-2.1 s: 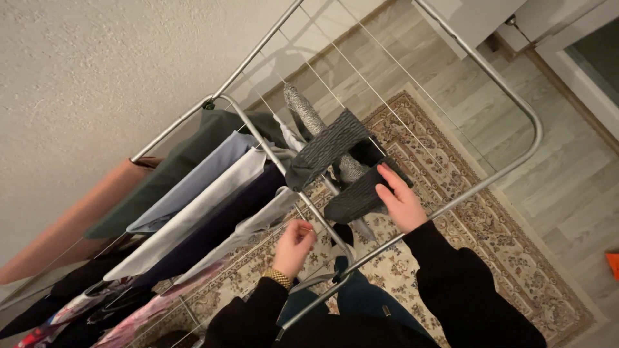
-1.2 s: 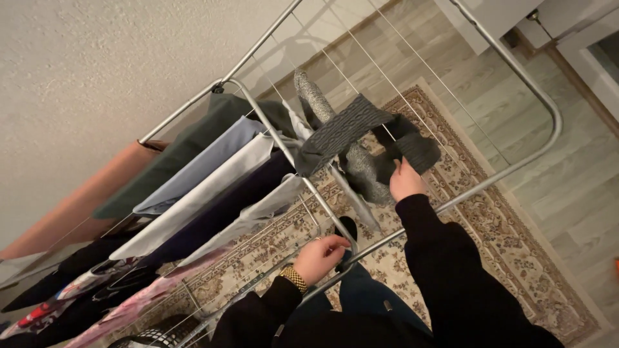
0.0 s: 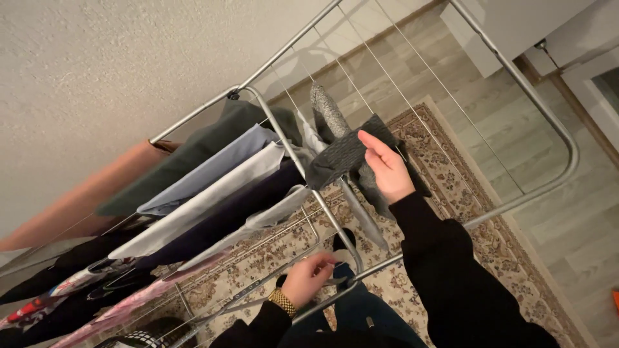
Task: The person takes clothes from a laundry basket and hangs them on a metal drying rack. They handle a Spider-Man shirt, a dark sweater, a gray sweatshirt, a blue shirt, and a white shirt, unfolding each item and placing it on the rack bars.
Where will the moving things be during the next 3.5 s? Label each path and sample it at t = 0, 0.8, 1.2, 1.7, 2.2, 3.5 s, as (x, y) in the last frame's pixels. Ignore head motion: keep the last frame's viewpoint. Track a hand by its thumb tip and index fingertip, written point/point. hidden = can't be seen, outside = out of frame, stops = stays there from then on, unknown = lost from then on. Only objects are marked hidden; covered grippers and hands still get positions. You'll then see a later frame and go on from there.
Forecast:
dark gray ribbed sock: (416, 181) (416, 181) (416, 181) (416, 181) (396, 179) (301, 320)
dark gray ribbed sock: (352, 150) (401, 121) (383, 129) (377, 134) stops
left hand: (331, 268)/(337, 264) (325, 266)/(329, 262) (323, 266)/(328, 262) (323, 269)/(329, 265) (310, 288)/(317, 283) outside
right hand: (368, 154)/(362, 134) (387, 133)/(391, 126) (367, 139)/(372, 129) (403, 176)/(411, 153) (425, 189)/(429, 179) outside

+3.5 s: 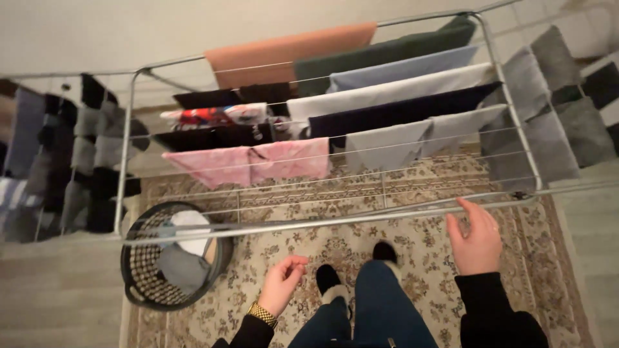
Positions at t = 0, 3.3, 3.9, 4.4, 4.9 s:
small gray sweatpants: (182, 268) (152, 280) outside outside outside
left hand: (301, 265)/(308, 264) (141, 296)/(144, 283) outside outside outside
right hand: (450, 217)/(459, 200) (270, 342)/(285, 327) (134, 310)/(153, 320) outside/(144, 340) outside

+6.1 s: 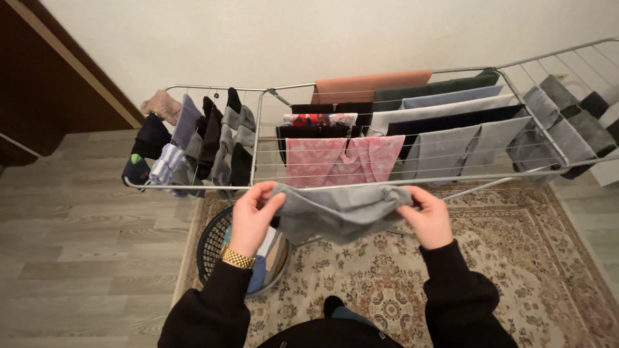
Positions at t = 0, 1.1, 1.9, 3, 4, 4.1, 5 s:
small gray sweatpants: (339, 213) (338, 226) (336, 149) (338, 170) (334, 162) (334, 162) (337, 177)
left hand: (284, 197)/(278, 186) (281, 207)/(281, 199) (296, 137)/(294, 129) (317, 157)/(308, 147) (275, 169)/(270, 172) (265, 189)/(260, 193) (304, 232)/(300, 235)
right hand: (395, 212)/(394, 192) (398, 219)/(397, 206) (380, 136)/(378, 125) (353, 161)/(358, 142) (381, 160)/(379, 167) (383, 172)/(382, 186) (376, 222)/(386, 227)

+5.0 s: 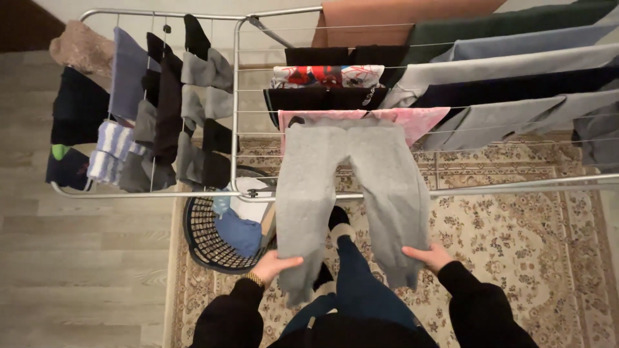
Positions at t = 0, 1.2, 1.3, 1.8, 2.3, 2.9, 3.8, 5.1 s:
small gray sweatpants: (348, 169) (345, 108) (348, 112) (339, 139) (332, 165) (332, 165) (330, 164) (315, 164)
left hand: (306, 261)/(300, 252) (283, 82)/(286, 77) (286, 91)/(288, 87) (288, 141)/(288, 141) (281, 241)/(286, 240) (270, 286)/(276, 286) (316, 260)/(322, 260) (323, 255)/(326, 253)
right hand: (398, 250)/(407, 245) (432, 85)/(425, 79) (425, 90)/(420, 83) (400, 134)/(399, 133) (386, 249)/(379, 246) (391, 230)/(381, 225) (366, 149)/(360, 154) (361, 154)/(363, 156)

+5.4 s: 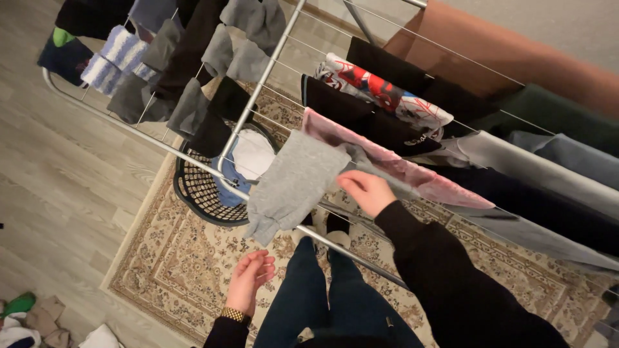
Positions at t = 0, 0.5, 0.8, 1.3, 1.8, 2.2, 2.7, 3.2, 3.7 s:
small gray sweatpants: (314, 176) (307, 175) (315, 165) (333, 150) (345, 155) (341, 161) (352, 164) (330, 157) (328, 145)
left hand: (262, 256)/(268, 254) (257, 241)/(255, 240) (255, 230)/(264, 227) (245, 221)/(255, 222) (243, 216)/(253, 215) (282, 170)/(283, 162) (300, 154)/(303, 145) (285, 148)/(281, 133) (292, 183)/(291, 154)
right hand: (342, 182)/(338, 180) (307, 162)/(301, 156) (311, 157)/(306, 147) (309, 146)/(311, 152) (305, 156)/(313, 156) (362, 190)/(361, 181) (404, 199)/(401, 183) (378, 190)/(376, 170) (387, 218)/(395, 189)

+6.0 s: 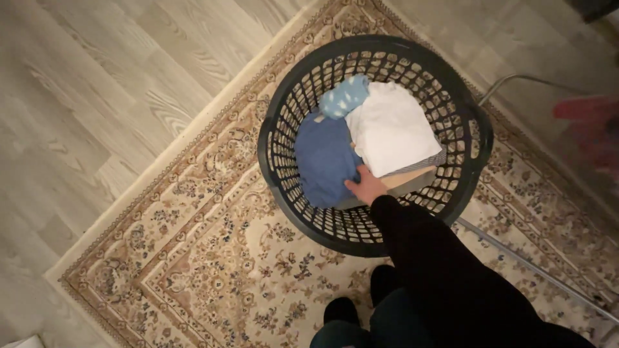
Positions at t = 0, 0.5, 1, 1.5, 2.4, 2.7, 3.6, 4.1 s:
small blue garment with white trim: (325, 160) (332, 164) outside hidden hidden hidden hidden hidden
right hand: (345, 181)/(356, 170) (351, 186)/(366, 175) outside/(560, 334) unknown

